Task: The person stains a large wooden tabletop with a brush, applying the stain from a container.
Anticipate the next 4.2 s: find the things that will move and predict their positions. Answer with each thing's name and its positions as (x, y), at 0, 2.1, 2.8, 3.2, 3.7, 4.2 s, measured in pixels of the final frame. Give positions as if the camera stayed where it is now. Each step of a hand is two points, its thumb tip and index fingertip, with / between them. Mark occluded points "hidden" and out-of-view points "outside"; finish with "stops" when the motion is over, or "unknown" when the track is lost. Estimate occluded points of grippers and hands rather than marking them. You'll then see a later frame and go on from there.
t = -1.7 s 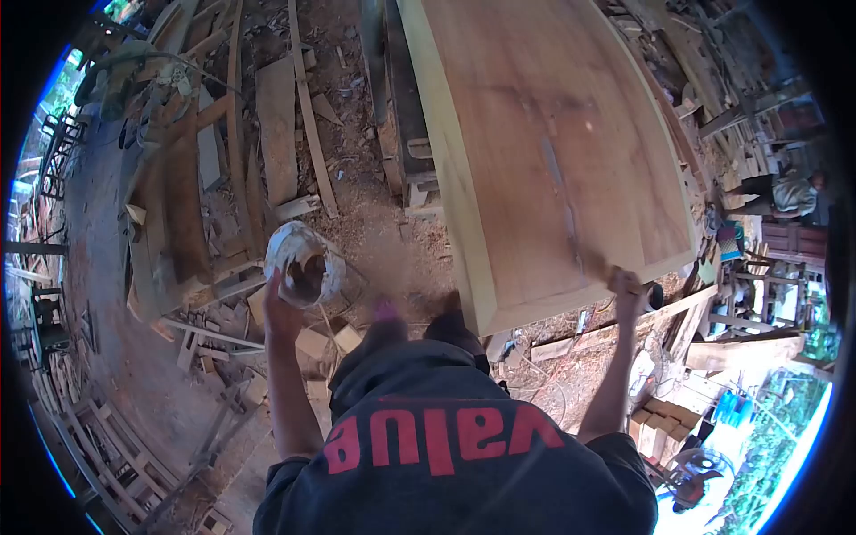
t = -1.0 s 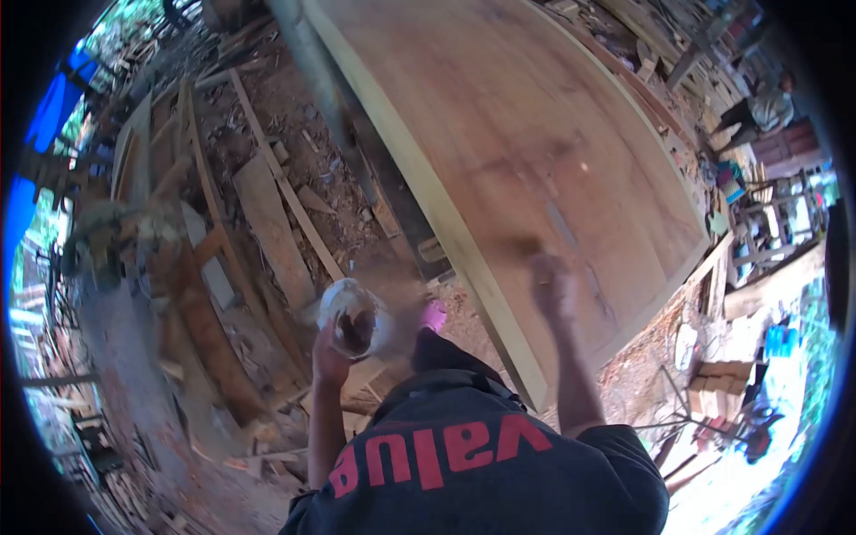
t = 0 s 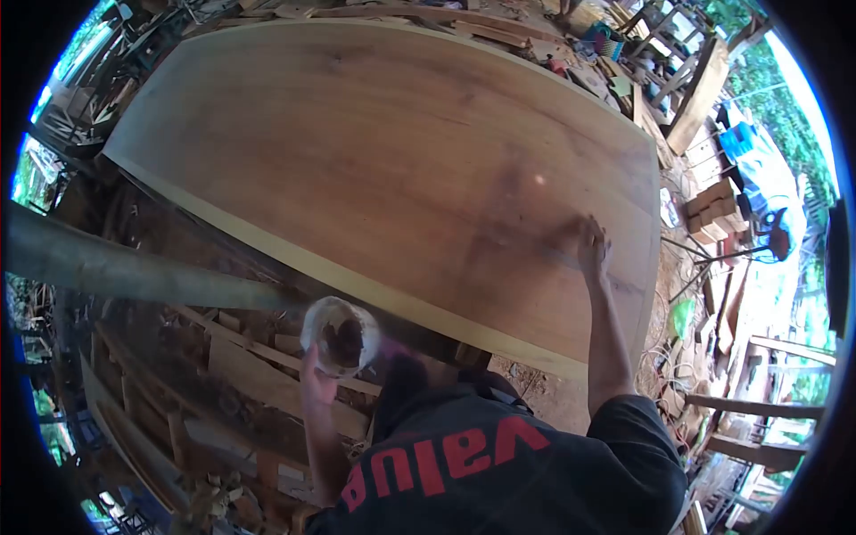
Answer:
white plastic stain container: (340, 337) (321, 330) (327, 322) (314, 337) (254, 367) (204, 393)
wooden-handled paintbrush: (580, 233) (314, 194) (504, 215) (557, 226) (303, 220) (251, 177)
left hand: (309, 345)/(321, 329) (287, 335)/(301, 322) (294, 328)/(308, 314) (287, 344)/(300, 333) (233, 379)/(248, 370) (191, 408)/(202, 392)
right hand: (574, 224)/(570, 221) (326, 183)/(331, 187) (500, 244)/(498, 235) (567, 221)/(565, 226) (317, 230)/(318, 226) (228, 175)/(236, 178)

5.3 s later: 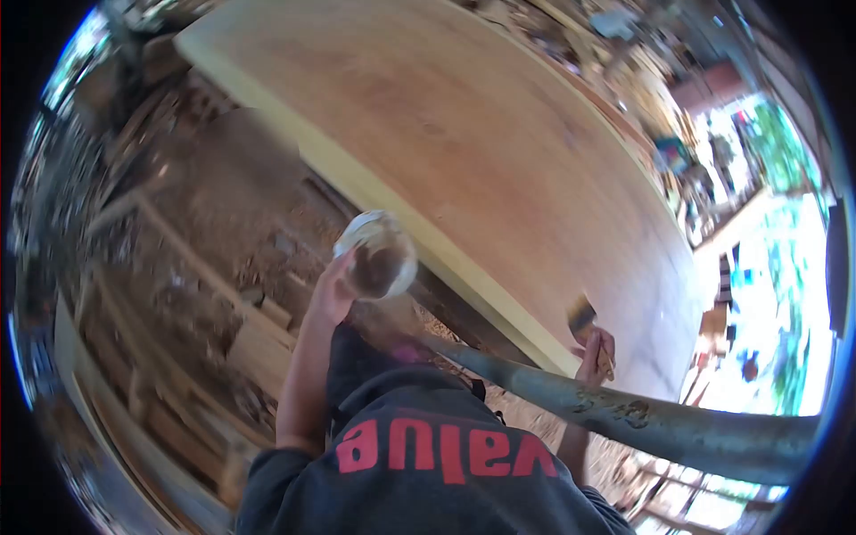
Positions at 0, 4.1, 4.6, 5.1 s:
white plastic stain container: (376, 255) (325, 178) stops
wooden-handled paintbrush: (586, 325) (625, 284) (570, 168) (583, 162)
left hand: (344, 254)/(360, 243) (316, 144)/(327, 163) (319, 156)/(324, 169) (313, 161)/(318, 177)
right hand: (591, 339)/(586, 335) (622, 270)/(619, 278) (590, 179)/(583, 181) (568, 158)/(566, 160)

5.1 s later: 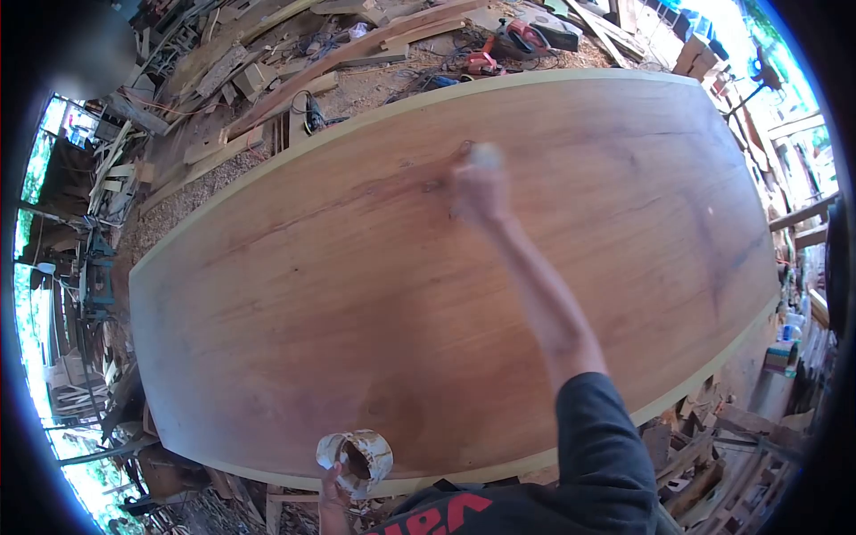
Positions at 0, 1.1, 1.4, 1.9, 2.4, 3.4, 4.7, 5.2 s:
white plastic stain container: (354, 460) (359, 462) (352, 470) (289, 468) (274, 481) (301, 470) (337, 474) (329, 485)
wooden-handled paintbrush: (484, 159) (306, 233) (309, 274) (283, 419) (257, 380) (514, 366) (607, 394) (407, 501)
left hand: (336, 466)/(348, 449) (340, 470)/(349, 449) (331, 479)/(342, 456) (274, 470)/(286, 455) (257, 486)/(267, 471) (276, 474)/(288, 458) (309, 479)/(324, 459) (300, 487)/(316, 468)
right hand: (468, 177)/(469, 181) (294, 260)/(300, 260) (315, 278)/(314, 272) (293, 414)/(296, 408) (262, 377)/(264, 371) (522, 376)/(514, 372) (607, 406)/(606, 403) (436, 512)/(437, 509)

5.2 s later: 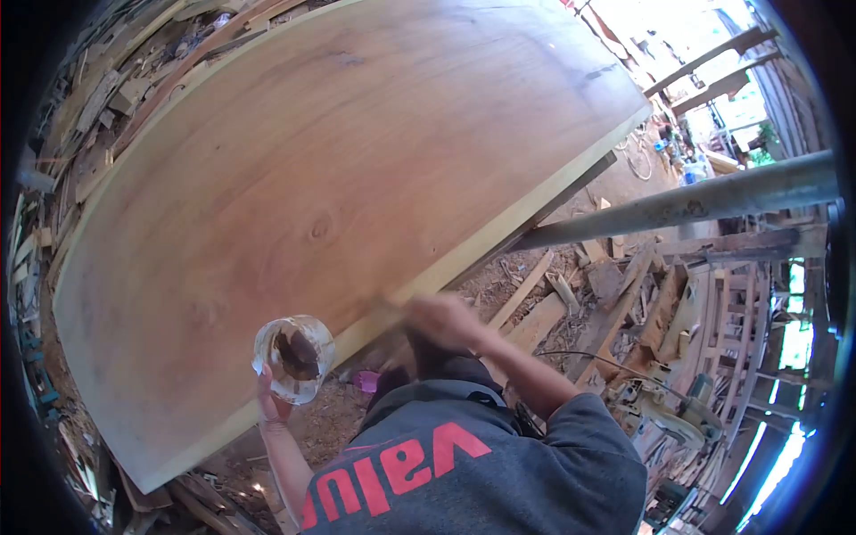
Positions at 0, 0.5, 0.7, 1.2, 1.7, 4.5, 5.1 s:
white plastic stain container: (294, 357) (255, 451) (257, 469) (238, 466) (186, 407) (159, 392) (158, 391)
wooden-handled paintbrush: (387, 308) (278, 385) (304, 324) (222, 423) (268, 208) (237, 108) (313, 62)
left hand: (260, 368)/(272, 347) (237, 473)/(239, 448) (245, 491)/(246, 468) (229, 485)/(230, 464) (173, 426)/(180, 409) (144, 399)/(153, 385) (143, 396)/(153, 383)
right hand: (425, 304)/(425, 302) (302, 381)/(310, 383) (324, 325)/(324, 329) (230, 394)/(225, 392) (283, 228)/(294, 237) (230, 115)/(232, 115) (283, 74)/(287, 75)

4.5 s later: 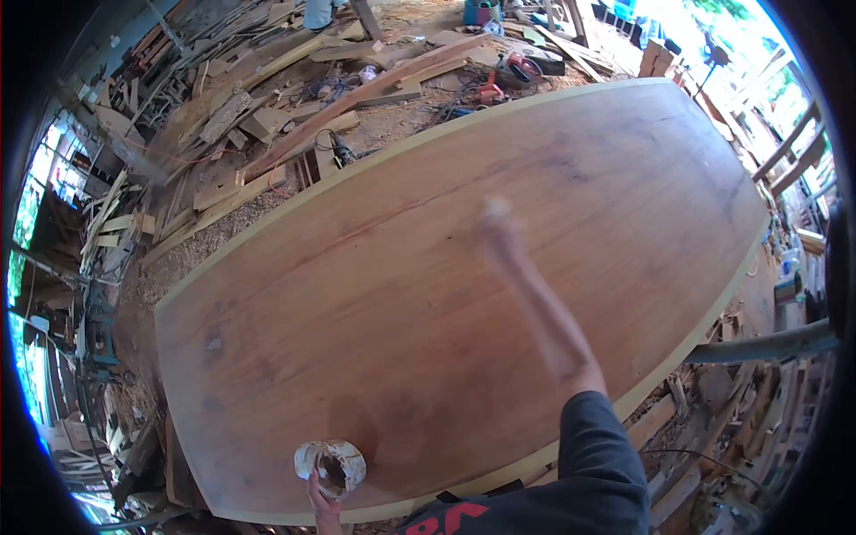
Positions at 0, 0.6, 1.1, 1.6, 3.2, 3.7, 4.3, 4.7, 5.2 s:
white plastic stain container: (330, 468) (330, 467) (332, 469) (335, 471) (275, 517) (265, 533) outside outside outside
wooden-handled paintbrush: (496, 213) (554, 178) (333, 278) (313, 256) (308, 364) (296, 485) outside (425, 486) (395, 509)
left hand: (311, 473)/(319, 457) (310, 471)/(319, 455) (314, 475)/(323, 461) (321, 476)/(325, 462) (260, 521)/(265, 506) outside/(260, 528) outside outside outside
right hand: (487, 217)/(489, 218) (521, 180)/(523, 182) (340, 279)/(337, 281) (302, 266)/(303, 268) (298, 372)/(309, 369) (297, 489)/(298, 486) outside/(332, 531) (415, 487)/(426, 483) (378, 507)/(390, 500)

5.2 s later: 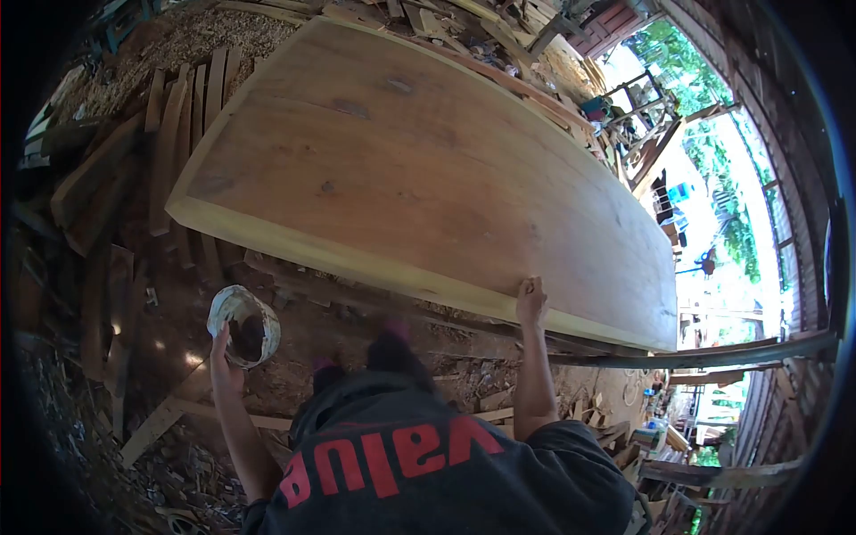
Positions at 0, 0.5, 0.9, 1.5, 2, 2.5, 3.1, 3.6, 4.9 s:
white plastic stain container: (245, 326) (283, 254) (326, 202) (320, 211) (328, 189) (327, 191) (327, 191) (326, 195) (335, 178)
wooden-handled paintbrush: (531, 281) (531, 255) (480, 231) (550, 210) (477, 152) (475, 136) (438, 104) (518, 114) (453, 69)
left hand: (222, 328)/(230, 318) (255, 250)/(266, 242) (311, 186)/(311, 192) (305, 194)/(308, 204) (315, 172)/(316, 180) (313, 175)/(316, 181) (312, 173)/(317, 183) (312, 179)/(314, 188) (330, 162)/(316, 177)
right hand: (516, 275)/(516, 279) (522, 259)/(518, 258) (498, 243)/(489, 241) (547, 209)/(546, 211) (494, 165)/(487, 164) (494, 144)/(489, 146) (456, 109)/(453, 115) (503, 113)/(506, 116) (448, 66)/(450, 68)

